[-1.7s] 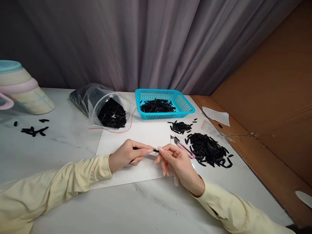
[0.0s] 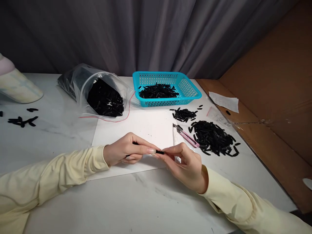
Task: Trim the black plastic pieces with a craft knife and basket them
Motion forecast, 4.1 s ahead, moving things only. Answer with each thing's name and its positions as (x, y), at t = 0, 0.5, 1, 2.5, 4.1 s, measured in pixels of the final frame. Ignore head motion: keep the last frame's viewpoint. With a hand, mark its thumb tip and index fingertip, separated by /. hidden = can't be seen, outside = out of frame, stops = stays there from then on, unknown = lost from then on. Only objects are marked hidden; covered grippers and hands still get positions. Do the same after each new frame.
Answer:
handful of black plastic pieces: (132, 150) (131, 147) (131, 147) (130, 146) (126, 145)
small black plastic piece: (160, 152) (158, 148) (158, 145) (157, 144) hidden
left hand: (154, 154)/(161, 152) (152, 148)/(159, 146) (153, 146)/(159, 147) (152, 144)/(158, 143) (143, 133)/(139, 136)
right hand: (158, 153)/(166, 156) (158, 152)/(161, 157) (164, 142)/(159, 154) (163, 143)/(158, 152) (125, 148)/(134, 147)

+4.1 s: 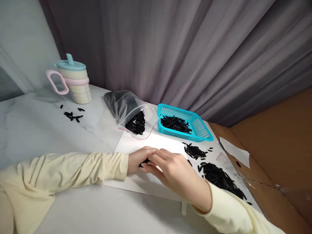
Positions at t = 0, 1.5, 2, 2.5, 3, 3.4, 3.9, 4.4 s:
handful of black plastic pieces: (144, 162) hidden (158, 161) (157, 158) (159, 150) (160, 152) (160, 154) (159, 155)
small black plastic piece: hidden (183, 153) (189, 165) (190, 165) (188, 159) (188, 161) (192, 165) (191, 166)
left hand: (161, 157)/(157, 159) (178, 157)/(176, 151) (180, 167)/(187, 162) (182, 167)/(181, 171) (185, 155)/(180, 166) (187, 155)/(180, 170) (187, 159)/(183, 172) (186, 161)/(182, 173)
right hand: (146, 166)/(151, 167) (195, 157)/(186, 164) (204, 163)/(193, 175) (203, 162)/(196, 178) (198, 162)/(191, 167) (199, 165)/(190, 173) (203, 169)/(199, 178) (202, 170)/(195, 176)

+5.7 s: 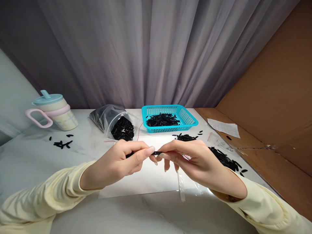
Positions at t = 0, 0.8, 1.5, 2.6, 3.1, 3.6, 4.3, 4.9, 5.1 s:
handful of black plastic pieces: (130, 155) (130, 155) (138, 150) hidden (136, 159) (136, 158) (132, 155) stops
left hand: (151, 150)/(154, 165) (152, 153)/(154, 165) (152, 140)/(154, 151) unknown
right hand: (167, 153)/(161, 161) (169, 158)/(160, 162) (170, 122)/(166, 124) (139, 154)/(141, 157) (138, 149)/(138, 153) (138, 147)/(138, 150) (136, 181)/(136, 181) (150, 193)/(148, 196) (152, 198)/(150, 203)

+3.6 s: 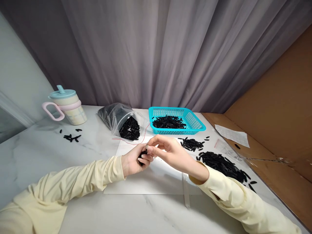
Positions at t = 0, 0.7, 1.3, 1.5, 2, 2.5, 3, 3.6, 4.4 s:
handful of black plastic pieces: (142, 157) (139, 154) (140, 155) (138, 154) (138, 154) (138, 155) (136, 154) (133, 151) (143, 151)
small black plastic piece: hidden hidden hidden hidden hidden hidden (160, 149) (164, 136) (163, 146)
left hand: (152, 149)/(149, 147) (151, 137)/(141, 143) (150, 137)/(141, 142) (149, 137)/(141, 143) (149, 136)/(140, 141) (149, 135)/(140, 142) (160, 138)/(154, 149) (158, 140)/(163, 146) (161, 139)/(161, 156)
right hand: (148, 147)/(148, 150) (145, 179)/(145, 180) (157, 193)/(154, 197) (158, 199)/(156, 203) (156, 197)/(153, 202) (153, 172)/(151, 177) (161, 144)/(156, 142) (169, 134)/(162, 135) (171, 148)/(165, 150)

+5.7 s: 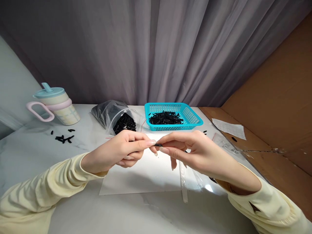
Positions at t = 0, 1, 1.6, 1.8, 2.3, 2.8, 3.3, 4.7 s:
small black plastic piece: (158, 145) (158, 150) (158, 151) (159, 152) (159, 152) (158, 152) (157, 152) (156, 154)
left hand: (154, 140)/(154, 155) (156, 144)/(156, 158) (154, 144)/(155, 159) (155, 145)/(155, 159) (155, 146)/(156, 158) (154, 147)/(155, 160) (154, 145)/(153, 161) (154, 146)/(153, 163)
right hand: (162, 149)/(155, 152) (164, 150)/(156, 162) (164, 149)/(159, 162) (163, 149)/(159, 161) (164, 151)/(155, 162) (164, 152)/(157, 165) (167, 153)/(162, 166) (161, 156)/(152, 164)

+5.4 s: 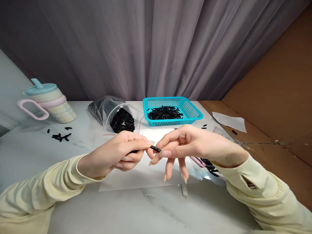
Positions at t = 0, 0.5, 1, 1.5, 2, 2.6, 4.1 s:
handful of black plastic pieces: (134, 151) (134, 152) (130, 144) (130, 144) (143, 151) stops
left hand: (154, 139)/(152, 157) (154, 139)/(150, 158) (154, 141)/(154, 159) (155, 144)/(153, 159) (154, 136)/(155, 153) (150, 131)/(143, 150) (149, 130)/(149, 154)
right hand: (163, 154)/(153, 157) (161, 150)/(152, 156) (163, 153)/(156, 155) (162, 153)/(156, 154) (172, 120)/(168, 116) (152, 148)/(147, 151) (150, 146)/(145, 148)

